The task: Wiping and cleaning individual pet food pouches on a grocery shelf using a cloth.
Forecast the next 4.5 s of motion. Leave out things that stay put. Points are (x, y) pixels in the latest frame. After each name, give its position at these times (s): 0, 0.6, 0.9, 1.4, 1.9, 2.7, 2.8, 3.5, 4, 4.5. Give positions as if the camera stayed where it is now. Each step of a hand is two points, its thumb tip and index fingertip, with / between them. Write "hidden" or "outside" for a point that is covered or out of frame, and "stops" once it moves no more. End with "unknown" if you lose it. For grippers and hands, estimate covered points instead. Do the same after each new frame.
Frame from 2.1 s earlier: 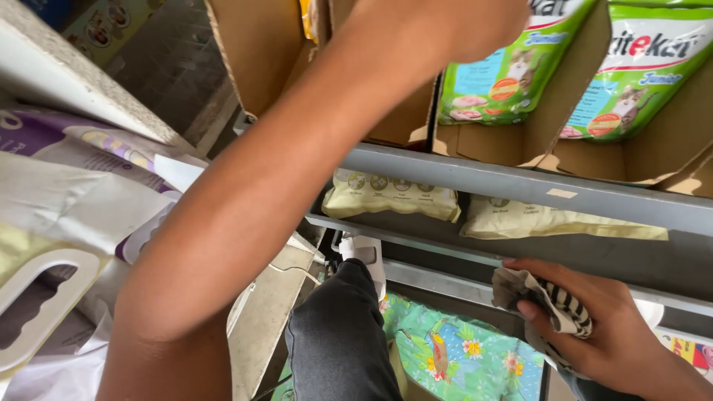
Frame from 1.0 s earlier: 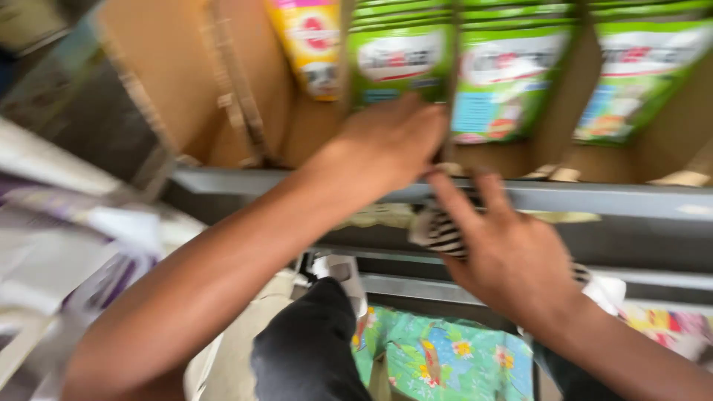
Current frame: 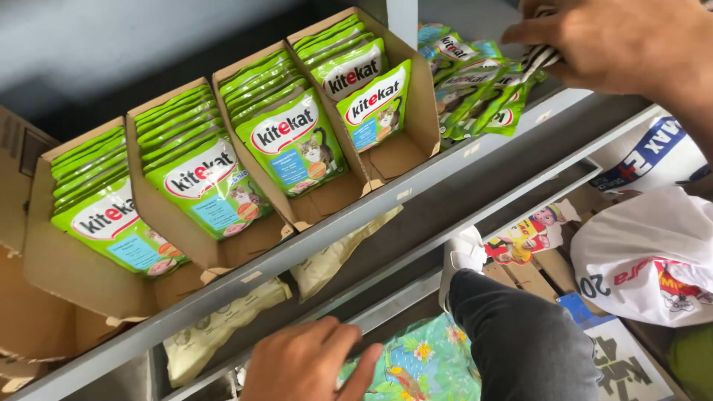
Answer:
striped grey cloth: (539, 50) (518, 70) (632, 36) (536, 163) (402, 191) (366, 264) (288, 288) (289, 289) (292, 265) (293, 287)
green Kitekat pouch: (496, 109) (515, 103) (516, 100) (327, 290) (152, 330) (185, 335) (182, 328) (182, 313) (180, 335) (187, 323)
green Kitekat pouch: (375, 108) (369, 76) (362, 84) (335, 124) stops
left hand: (372, 350)/(348, 354) (411, 149)/(389, 133) (409, 136)/(396, 131) (364, 284)/(366, 238) (252, 287)/(265, 242) (225, 290)/(287, 249) (226, 296)/(280, 259) (220, 301)/(281, 270) (199, 314)/(274, 253) (224, 313)/(287, 264)
right hand: (564, 58)/(521, 35) (532, 53)/(488, 64) (523, 56)/(495, 44) (484, 178)/(466, 120) (404, 182)/(374, 137) (384, 252)/(368, 228) (281, 335)/(262, 299) (277, 352)/(250, 287) (301, 323)/(253, 262) (287, 349)/(245, 290)

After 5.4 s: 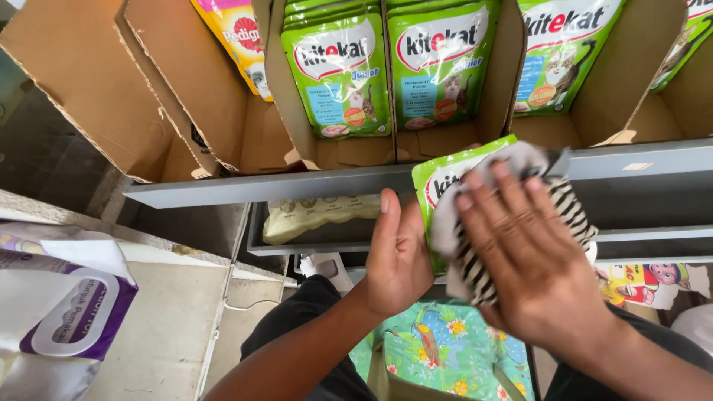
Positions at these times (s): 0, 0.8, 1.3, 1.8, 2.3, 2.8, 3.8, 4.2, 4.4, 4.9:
striped grey cloth: (510, 223) (494, 224) (496, 225) (485, 217) (497, 230) (499, 205) (506, 207) (498, 211) (478, 231) (486, 234)
green Kitekat pouch: (462, 189) (444, 189) (456, 186) (442, 196) (464, 183) (453, 195) (449, 178) (442, 175) (439, 180) (455, 176)
left hand: (387, 194)/(476, 172) (391, 199)/(469, 180) (384, 191)/(466, 172) (362, 186)/(448, 162) (412, 196)/(461, 174) (412, 189)/(466, 170) (382, 181)/(454, 160) (373, 183)/(448, 157) (366, 184)/(443, 155) (381, 184)/(463, 164)
right hand: (475, 274)/(467, 192) (463, 282)/(443, 203) (465, 282)/(454, 198) (452, 271)/(455, 195) (458, 269)/(457, 203) (475, 261)/(457, 189) (484, 317)/(462, 255) (459, 314)/(454, 252) (465, 275)/(449, 211) (464, 274)/(445, 212)

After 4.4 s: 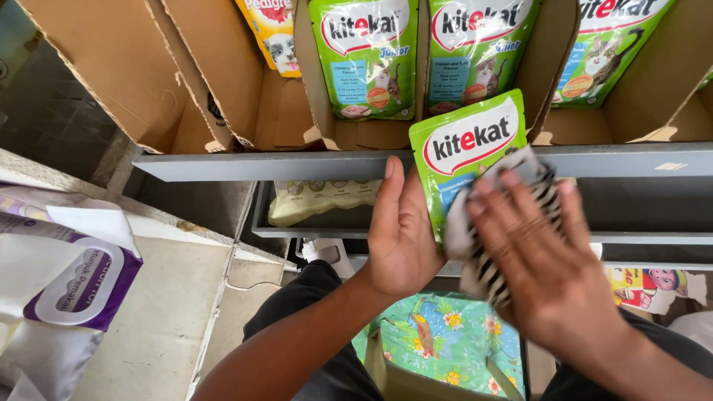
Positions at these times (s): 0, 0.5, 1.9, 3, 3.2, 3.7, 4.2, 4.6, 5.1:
striped grey cloth: (504, 223) (514, 227) (499, 242) (500, 210) (500, 227) (508, 213) (492, 240) (505, 211) (603, 198)
green Kitekat pouch: (468, 167) (485, 164) (467, 166) (471, 166) (482, 163) (455, 166) (460, 160) (445, 158) (450, 154)
left hand: (391, 166)/(474, 141) (406, 167)/(494, 151) (366, 168)/(469, 139) (386, 166)/(480, 143) (401, 170)/(484, 148) (375, 160)/(460, 133) (378, 165)/(460, 133) (415, 177)/(444, 150) (411, 169)/(446, 139)
right hand: (484, 268)/(476, 201) (484, 267)/(473, 200) (477, 280)/(471, 212) (485, 260)/(470, 196) (482, 268)/(451, 211) (485, 262)/(462, 202) (472, 275)/(449, 221) (488, 257)/(475, 196) (594, 225)/(619, 143)

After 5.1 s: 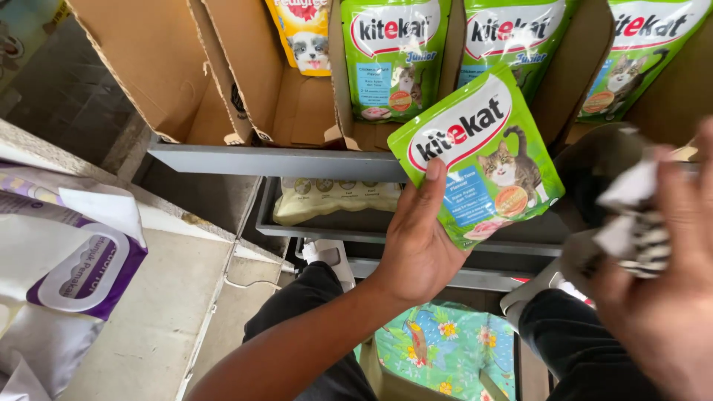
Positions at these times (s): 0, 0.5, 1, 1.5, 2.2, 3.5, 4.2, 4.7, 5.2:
striped grey cloth: (626, 212) (515, 230) (548, 212) (530, 223) (544, 233) (630, 220) (540, 229) (523, 234) (542, 239)
green Kitekat pouch: (476, 158) (478, 153) (491, 160) (478, 156) (462, 152) (475, 154) (474, 160) (471, 155) (526, 169)
left hand: (435, 171)/(472, 144) (437, 173)/(488, 148) (439, 184)/(496, 150) (428, 175)/(481, 135) (436, 176)/(467, 134) (440, 180)/(468, 142) (453, 198)/(468, 162) (445, 185)/(468, 152) (463, 199)/(526, 198)
right hand: (614, 238)/(648, 158) (493, 262)/(494, 211) (503, 262)/(523, 191) (500, 268)/(504, 206) (524, 257)/(542, 185) (592, 254)/(639, 203) (511, 261)/(533, 204) (517, 261)/(515, 210) (489, 285)/(482, 232)

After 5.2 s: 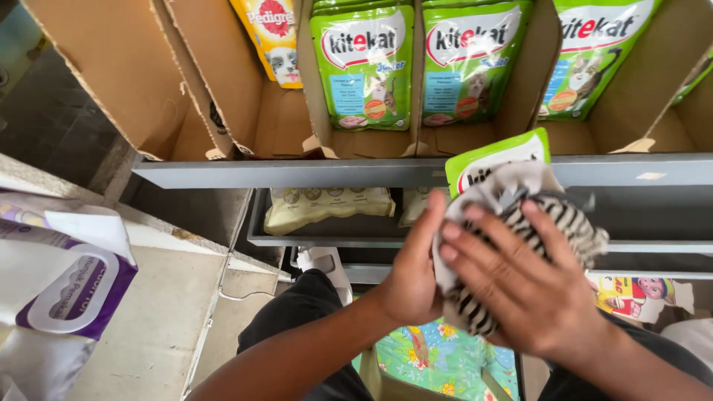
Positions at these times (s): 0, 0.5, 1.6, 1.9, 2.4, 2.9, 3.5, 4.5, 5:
striped grey cloth: (515, 239) (532, 218) (523, 226) (528, 226) (579, 273) (543, 271) (520, 242) (517, 242) (524, 225)
green Kitekat pouch: (496, 173) (484, 217) (482, 187) (490, 223) (553, 177) (471, 186) (474, 192) (467, 199) (467, 218)
left hand: (439, 205)/(498, 201) (430, 201)/(528, 197) (415, 197)/(514, 192) (433, 203)/(538, 203) (477, 218)/(460, 154) (425, 199)/(463, 192) (427, 211)/(498, 201) (426, 213)/(501, 206) (413, 212)/(503, 190)
right hand: (469, 287)/(458, 236) (480, 276)/(499, 195) (474, 292)/(486, 204) (484, 281)/(509, 185) (588, 236)/(595, 211) (575, 231)/(558, 216) (477, 304)/(471, 235) (482, 300)/(471, 216) (495, 296)/(494, 202)

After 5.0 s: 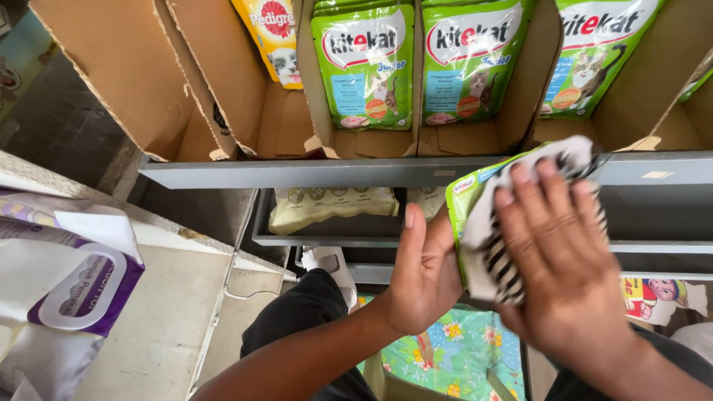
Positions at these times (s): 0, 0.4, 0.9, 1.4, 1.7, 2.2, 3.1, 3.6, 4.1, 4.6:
striped grey cloth: (526, 217) (522, 233) (529, 208) (527, 223) (527, 220) (519, 224) (508, 246) (534, 201) (515, 240) (521, 205)
green Kitekat pouch: (468, 212) (468, 197) (465, 205) (474, 197) (469, 197) (459, 189) (486, 182) (470, 225) (482, 179) (467, 212)
left hand: (412, 207)/(504, 183) (425, 210)/(506, 192) (413, 205)/(500, 179) (430, 213)/(507, 190) (430, 213)/(504, 191) (423, 204)/(502, 189) (419, 207)/(493, 197) (418, 201)/(515, 178) (412, 196)/(500, 181) (411, 192)/(501, 170)
right hand: (497, 290)/(495, 194) (486, 296)/(490, 204) (497, 292)/(493, 194) (477, 288)/(501, 193) (475, 286)/(489, 195) (479, 288)/(474, 200) (460, 298)/(465, 213) (487, 275)/(501, 175) (474, 290)/(474, 210) (489, 273)/(489, 188)

